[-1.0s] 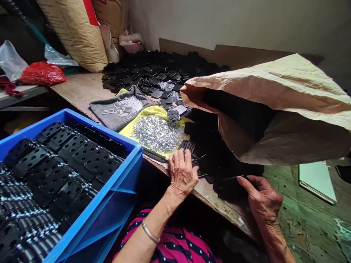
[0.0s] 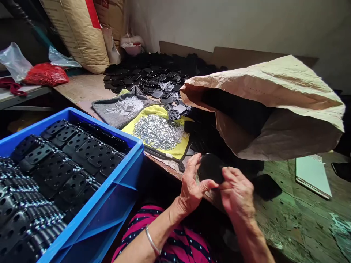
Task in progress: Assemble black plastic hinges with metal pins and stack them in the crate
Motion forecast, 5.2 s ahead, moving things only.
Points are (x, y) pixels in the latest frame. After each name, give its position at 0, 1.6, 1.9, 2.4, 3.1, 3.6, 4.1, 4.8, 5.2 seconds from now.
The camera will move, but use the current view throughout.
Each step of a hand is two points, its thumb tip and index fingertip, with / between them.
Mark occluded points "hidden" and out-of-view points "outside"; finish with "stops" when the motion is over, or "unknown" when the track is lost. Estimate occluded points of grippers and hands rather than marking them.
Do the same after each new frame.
black plastic hinge plate: (210, 168) hidden (172, 202) (173, 200) (162, 198) (156, 193) (158, 190) (164, 191) (169, 189)
black plastic hinge plate: hidden hidden hidden (253, 198) (248, 180) hidden hidden hidden hidden
small metal pin: hidden hidden hidden hidden hidden hidden (180, 140) (169, 176) (175, 180)
left hand: (213, 180)/(199, 154) (182, 221)/(177, 216) (175, 211)/(172, 208) (184, 205)/(181, 199) (161, 181)/(170, 192) (151, 178)/(164, 186) (149, 173)/(166, 181) (171, 189)/(174, 187) (182, 193)/(179, 186)
right hand: (222, 168)/(226, 171) (191, 206)/(188, 208) (178, 212)/(177, 214) (259, 205)/(263, 212) (249, 178)/(256, 180) (179, 142)/(179, 140) (180, 141)/(180, 143) (174, 176)/(171, 177) (176, 186)/(172, 187)

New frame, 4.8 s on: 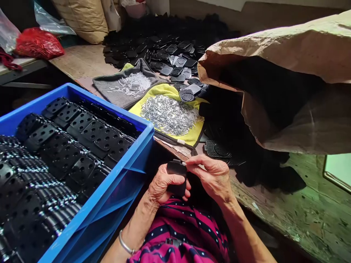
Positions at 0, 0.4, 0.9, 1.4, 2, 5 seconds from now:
black plastic hinge plate: (177, 178) (183, 176) (193, 188) (189, 197) (193, 214) (183, 169)
small metal pin: (184, 164) (190, 168) (197, 173) (195, 179) (198, 191) hidden
left hand: (185, 177)/(187, 174) (197, 182)/(193, 173) (205, 195)/(204, 187) (197, 201)/(200, 198) (200, 219)/(203, 226) (189, 161)/(192, 163)
right hand: (188, 163)/(185, 164) (192, 174)/(187, 175) (205, 173)/(206, 178) (202, 183)/(199, 184) (203, 194)/(198, 196) (267, 87)/(260, 94)

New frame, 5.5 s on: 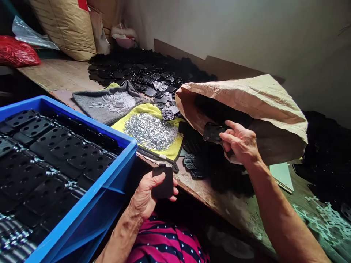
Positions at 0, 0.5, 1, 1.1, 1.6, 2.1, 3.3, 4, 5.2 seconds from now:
black plastic hinge plate: (162, 182) (165, 194) (151, 195) (150, 191) (151, 197) (154, 191) hidden hidden hidden
perforated black hinge plate: (214, 133) (169, 189) (152, 191) (151, 188) (152, 193) (155, 188) hidden hidden hidden
left hand: (167, 173)/(170, 175) (167, 174)/(181, 177) (158, 184)/(161, 186) (157, 182)/(160, 184) (148, 176)/(163, 178) (161, 187)/(162, 185) (158, 171)/(162, 170) (158, 170)/(163, 170) (159, 173)/(164, 172)
right hand: (219, 134)/(222, 122) (177, 181)/(166, 178) (168, 169)/(165, 169) (167, 169)/(165, 165) (153, 182)/(155, 181) (162, 167)/(162, 172) (174, 163)/(177, 161) (172, 164)/(174, 160) (176, 164)/(168, 153)

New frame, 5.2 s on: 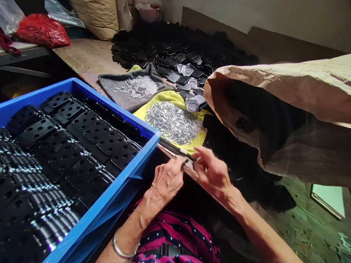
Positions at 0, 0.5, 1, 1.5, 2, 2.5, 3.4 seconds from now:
black plastic hinge plate: hidden (173, 194) (163, 199) (167, 196) (176, 194) (172, 194) (173, 200)
perforated black hinge plate: hidden (173, 192) (163, 196) (168, 192) (176, 191) (172, 192) (173, 198)
small metal pin: hidden hidden (188, 148) (182, 176) (185, 174) (181, 178) (181, 187)
left hand: (180, 168)/(184, 167) (164, 170)/(184, 185) (155, 173)/(170, 190) (161, 171)/(177, 183) (171, 170)/(187, 182) (166, 172)/(173, 176) (167, 178)/(178, 186)
right hand: (200, 162)/(193, 150) (187, 148)/(186, 152) (188, 150)/(190, 150) (184, 175)/(185, 173) (187, 173)/(189, 174) (183, 179)/(184, 182) (180, 187)/(185, 192)

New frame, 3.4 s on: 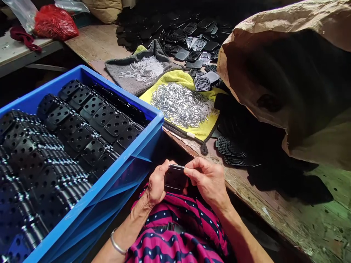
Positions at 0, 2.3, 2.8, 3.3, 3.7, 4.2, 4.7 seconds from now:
black plastic hinge plate: (175, 180) (91, 179) hidden hidden hidden hidden hidden
perforated black hinge plate: (175, 178) (91, 177) hidden hidden hidden hidden hidden
black plastic hinge plate: hidden hidden hidden hidden (233, 145) (211, 145) (184, 145)
perforated black hinge plate: (270, 103) (270, 103) (270, 103) (270, 103) (270, 103) (267, 100) (217, 135)
left hand: (170, 160)/(181, 168) (156, 183)/(160, 189) (159, 175)/(163, 184) (187, 172)/(185, 173) (221, 153)/(225, 143) (238, 142)/(228, 143) (185, 144)/(185, 135)
right hand: (183, 168)/(188, 174) (96, 162)/(102, 160) (95, 162)/(102, 157) (218, 151)/(216, 153) (245, 145)/(241, 139) (247, 101)/(253, 101) (227, 135)/(224, 138)

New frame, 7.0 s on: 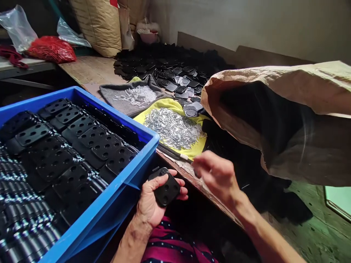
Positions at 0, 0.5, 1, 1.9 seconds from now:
black plastic hinge plate: (163, 187) (163, 192) (164, 197) (171, 197)
left hand: (168, 175)/(175, 173) (171, 184)/(173, 177) (173, 190)/(172, 188) (178, 191)/(177, 188)
right hand: (195, 163)/(191, 163) (199, 140)/(197, 138) (200, 146)/(194, 146) (200, 140)/(196, 138)

